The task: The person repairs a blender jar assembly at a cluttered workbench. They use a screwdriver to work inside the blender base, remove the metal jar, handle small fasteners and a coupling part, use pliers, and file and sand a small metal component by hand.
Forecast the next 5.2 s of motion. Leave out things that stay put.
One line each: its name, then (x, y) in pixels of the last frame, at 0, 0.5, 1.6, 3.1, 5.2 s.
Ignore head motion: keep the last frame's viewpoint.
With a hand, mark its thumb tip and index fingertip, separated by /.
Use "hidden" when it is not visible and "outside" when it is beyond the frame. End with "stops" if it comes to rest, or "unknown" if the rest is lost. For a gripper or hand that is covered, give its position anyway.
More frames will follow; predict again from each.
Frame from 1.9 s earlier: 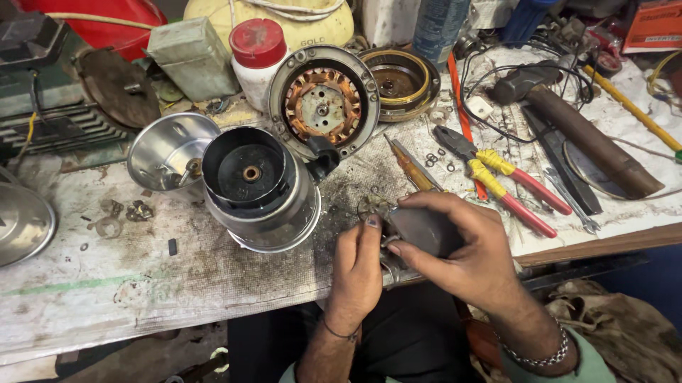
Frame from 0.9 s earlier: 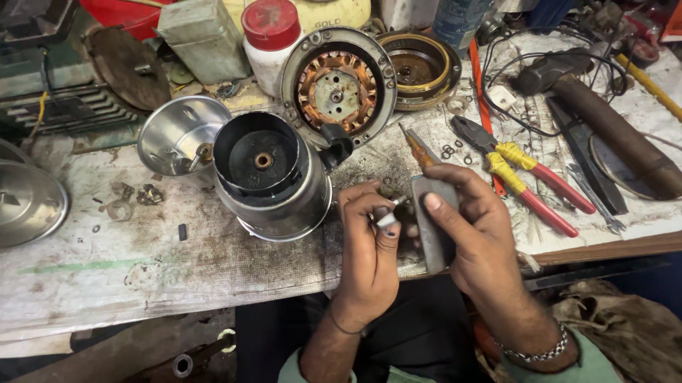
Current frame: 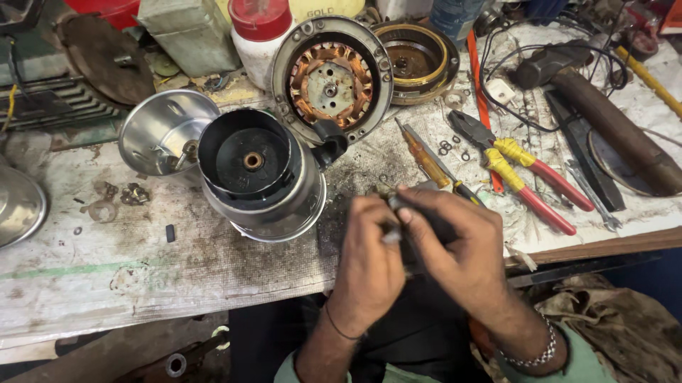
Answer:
small metal blender blade with shaft: (392, 230) (404, 237) (400, 218) (398, 230) (385, 223)
folded grey sandpaper: (428, 221) (432, 214) (430, 206) (429, 211) (466, 177)
right hand: (408, 212)/(406, 188) (409, 207)/(406, 188) (412, 197)/(408, 179) (412, 204)/(410, 182) unknown

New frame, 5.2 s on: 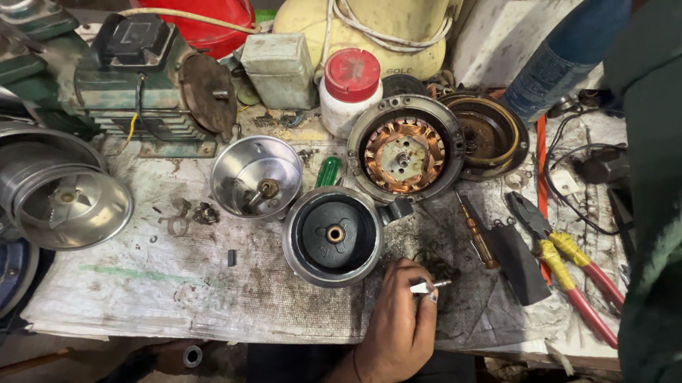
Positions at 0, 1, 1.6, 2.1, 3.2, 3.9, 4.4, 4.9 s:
small metal blender blade with shaft: (427, 286) (423, 283) (418, 272) (417, 268) (420, 282) (417, 276) (415, 264) (410, 263)
folded grey sandpaper: (518, 264) (518, 264) (500, 237) (512, 264) (453, 283) (450, 282) (451, 269) (457, 283)
left hand: (431, 296)/(428, 283) (428, 296)/(425, 279) (421, 287)/(417, 268) (420, 281)/(419, 262) (421, 282)/(422, 272) (420, 277)/(421, 268) (419, 272)/(417, 259) (415, 270)/(413, 263)

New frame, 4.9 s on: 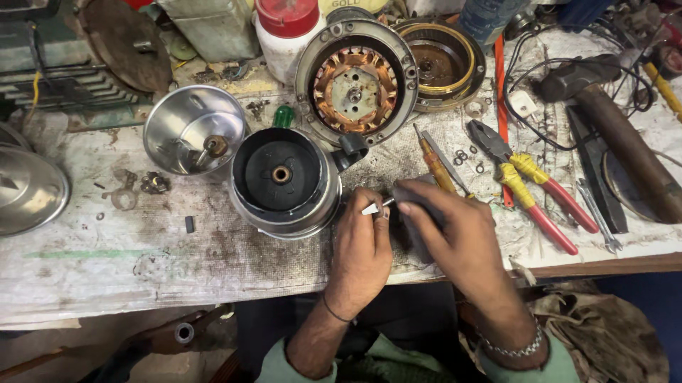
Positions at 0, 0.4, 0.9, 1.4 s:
folded grey sandpaper: (420, 215) (409, 206) (412, 219) (415, 219)
right hand: (408, 207)/(410, 183) (396, 196)/(396, 175) (396, 209)/(395, 187) (400, 213)/(398, 193)

